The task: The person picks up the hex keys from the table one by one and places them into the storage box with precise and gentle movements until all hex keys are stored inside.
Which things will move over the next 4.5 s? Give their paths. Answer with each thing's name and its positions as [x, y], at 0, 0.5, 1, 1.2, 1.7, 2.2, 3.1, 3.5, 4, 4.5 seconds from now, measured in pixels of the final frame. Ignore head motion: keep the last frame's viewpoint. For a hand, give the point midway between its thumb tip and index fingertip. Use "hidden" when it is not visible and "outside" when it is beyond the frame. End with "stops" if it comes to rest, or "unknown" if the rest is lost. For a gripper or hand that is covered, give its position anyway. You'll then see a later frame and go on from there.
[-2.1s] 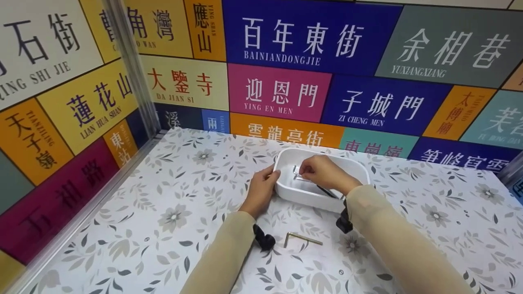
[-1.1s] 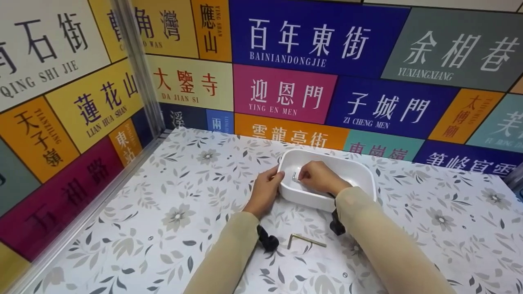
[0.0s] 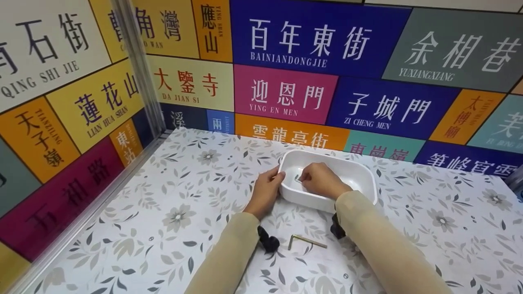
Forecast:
right hand: [307, 179] [311, 176] [320, 193] [320, 208] [316, 229] [311, 237] [310, 238] [313, 236] [313, 235] [316, 232]

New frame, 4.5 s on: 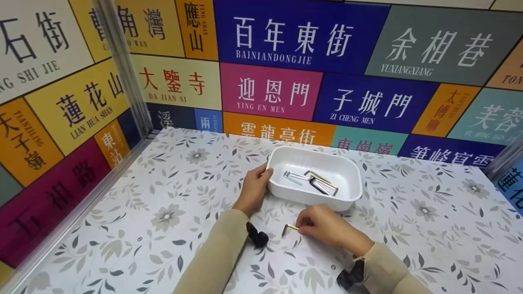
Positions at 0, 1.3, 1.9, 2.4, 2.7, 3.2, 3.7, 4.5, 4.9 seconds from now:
gold hex key: [296, 229] [295, 227] [297, 229] [298, 225] [298, 225] [298, 222] [300, 218] [305, 203] [307, 182]
right hand: [304, 226] [302, 223] [303, 225] [305, 221] [306, 221] [304, 220] [305, 217] [312, 199] [314, 181]

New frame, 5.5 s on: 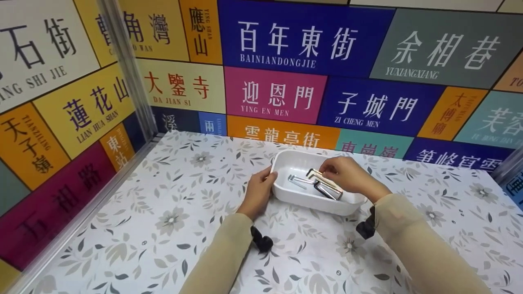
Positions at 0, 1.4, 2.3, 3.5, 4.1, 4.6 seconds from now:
right hand: [327, 171] [327, 170] [326, 173] [339, 178] [358, 189] [360, 190]

